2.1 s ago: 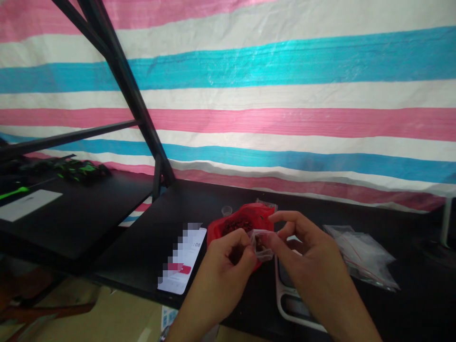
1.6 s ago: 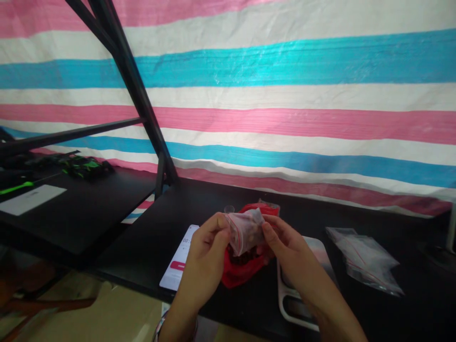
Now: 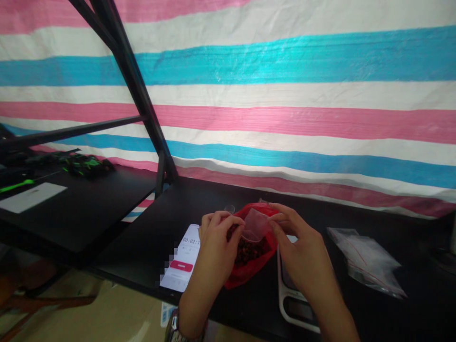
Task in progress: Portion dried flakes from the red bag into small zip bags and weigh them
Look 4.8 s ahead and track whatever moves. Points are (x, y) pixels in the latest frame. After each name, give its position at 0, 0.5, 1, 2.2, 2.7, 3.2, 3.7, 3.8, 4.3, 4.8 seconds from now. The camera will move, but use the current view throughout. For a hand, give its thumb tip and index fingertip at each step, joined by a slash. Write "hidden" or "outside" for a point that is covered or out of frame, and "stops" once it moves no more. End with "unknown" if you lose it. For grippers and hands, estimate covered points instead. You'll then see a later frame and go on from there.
small clear zip bag: (256, 225) (300, 210) (363, 250) hidden hidden hidden hidden hidden hidden hidden
small clear zip bag with flakes: (271, 206) (271, 206) (271, 206) hidden hidden hidden (324, 213) (311, 216) (295, 223) (283, 249)
left hand: (239, 224)/(246, 225) (230, 221)/(235, 217) (221, 219)/(222, 216) (245, 242)/(257, 241) (259, 247)/(270, 247) (257, 245)/(269, 246) (281, 250)/(289, 242) (289, 251)/(293, 242) (288, 242)/(289, 249) (284, 239)/(282, 260)
right hand: (273, 220)/(265, 205) (325, 209)/(323, 202) (376, 241)/(372, 230) (270, 220)/(262, 207) (275, 224)/(266, 214) (277, 218)/(273, 222) (317, 221)/(320, 227) (310, 229)/(315, 239) (295, 232)/(302, 249) (291, 248)/(288, 245)

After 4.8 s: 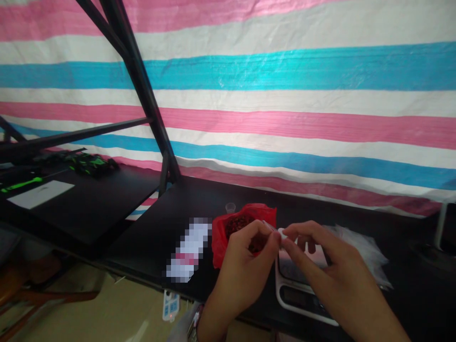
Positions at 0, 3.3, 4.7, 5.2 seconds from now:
small clear zip bag with flakes: (276, 234) (260, 226) (248, 218) (250, 216)
left hand: (280, 231)/(278, 248) (279, 269)/(285, 289) (236, 218)/(242, 217) (242, 224)/(246, 217)
right hand: (285, 238)/(283, 236) (268, 221)/(267, 216) (256, 224)/(250, 215) (259, 221)/(254, 218)

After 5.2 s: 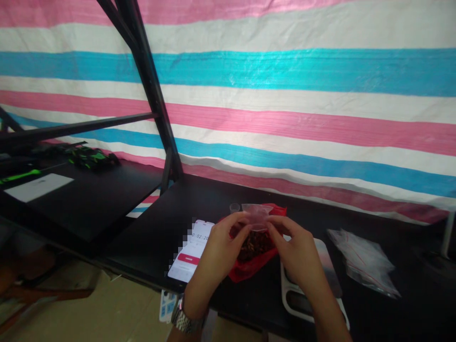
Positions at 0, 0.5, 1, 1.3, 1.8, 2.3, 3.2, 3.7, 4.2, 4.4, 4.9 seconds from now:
small clear zip bag with flakes: (256, 217) (270, 230) (305, 231) (346, 223) (362, 247) hidden hidden hidden hidden hidden hidden
red plastic bag of dried flakes: (254, 247) (254, 247) (254, 247) (254, 247) (254, 247) (252, 239) (253, 240) (243, 250) (243, 245) (245, 237) (243, 242)
small clear plastic cup: (234, 208) (234, 208) (234, 208) (234, 208) (234, 208) (234, 208) (234, 208) (233, 204) (256, 233) (281, 255) (264, 238)
left hand: (249, 225)/(254, 218) (258, 232)/(267, 228) (295, 230)/(287, 218) (291, 226)/(284, 211) (284, 294)/(291, 289) (241, 250)/(238, 227) (228, 248)/(245, 227) (221, 232)/(223, 228) (233, 235)/(241, 238) (251, 241)/(255, 238) (252, 213)/(265, 204)
right hand: (267, 223)/(261, 219) (278, 227)/(273, 221) (320, 223)/(315, 233) (368, 231)/(364, 233) (366, 254)/(354, 244) (283, 230)/(282, 215) (287, 213)/(283, 197) (232, 205)/(229, 200) (257, 234)/(252, 212) (286, 258)/(278, 235) (268, 241)/(255, 229)

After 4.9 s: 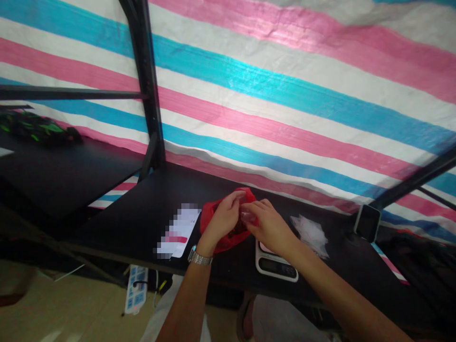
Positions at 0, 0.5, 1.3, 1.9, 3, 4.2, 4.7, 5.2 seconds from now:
small clear zip bag with flakes: hidden hidden hidden hidden (304, 228) (296, 317) (288, 324) (287, 323)
small clear plastic cup: (247, 217) (241, 207) (315, 286) (321, 272) (311, 263) stops
left hand: (238, 199)/(248, 193) (217, 196)/(228, 192) (301, 262)/(312, 264) (294, 255)/(300, 256) (272, 246)/(276, 254) (303, 338)/(303, 297) outside/(301, 312) outside/(296, 296)
right hand: (249, 221)/(239, 212) (246, 210)/(236, 206) (314, 284)/(315, 275) (316, 275)/(322, 268) (298, 221)/(301, 222) (306, 300)/(303, 302) (300, 278)/(290, 270) (292, 306)/(295, 323)

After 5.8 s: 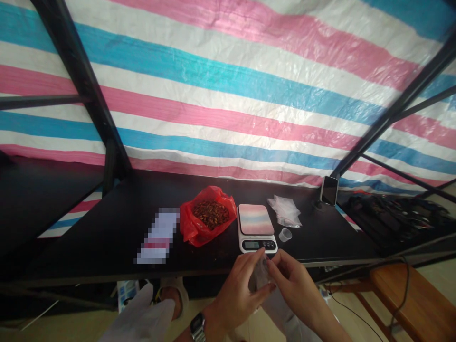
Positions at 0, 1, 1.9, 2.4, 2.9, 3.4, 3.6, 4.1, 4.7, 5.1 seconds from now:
small clear zip bag with flakes: (261, 272) (223, 250) (201, 232) (190, 225) (194, 222) (201, 219) (205, 220) (205, 225) (205, 239) (198, 235)
small clear plastic cup: (285, 235) (284, 235) (216, 209) (215, 211) (214, 220) (216, 204) (212, 209) (206, 219) (210, 224) (212, 226)
left hand: (270, 285)/(266, 251) (224, 250)/(225, 233) (201, 226)/(202, 218) (188, 217)/(192, 213) (192, 214)/(198, 212) (205, 217)/(200, 207) (210, 219)/(206, 208) (212, 225)/(206, 211) (207, 233)/(203, 224) (199, 225)/(197, 219)
right hand: (264, 258)/(272, 274) (282, 236)/(285, 230) (219, 213)/(214, 209) (218, 213)/(213, 208) (214, 222)/(209, 220) (218, 209)/(212, 201) (217, 210)/(207, 203) (217, 217)/(198, 215) (224, 223)/(220, 224) (214, 230)/(208, 228)

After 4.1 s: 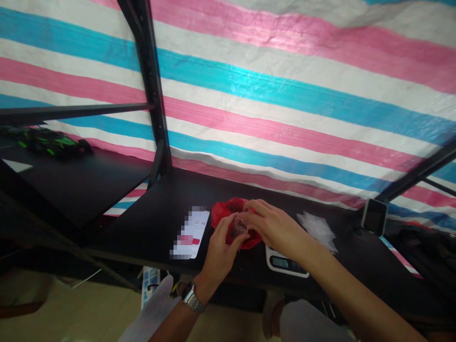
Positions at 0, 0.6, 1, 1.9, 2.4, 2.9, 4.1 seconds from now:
small clear zip bag with flakes: (237, 230) (237, 244) (229, 238) (235, 228) (235, 229) (219, 222) (216, 225)
left hand: (244, 231)/(239, 216) (239, 238)/(234, 228) (232, 229)/(228, 222) (241, 229)/(237, 215) (241, 230)/(236, 214) (224, 223)/(217, 208) (215, 212)/(218, 207)
right hand: (252, 224)/(234, 218) (253, 231)/(249, 231) (242, 236)/(236, 233) (250, 223)/(237, 215) (248, 221)/(232, 214) (247, 226)/(244, 221) (247, 232)/(243, 223)

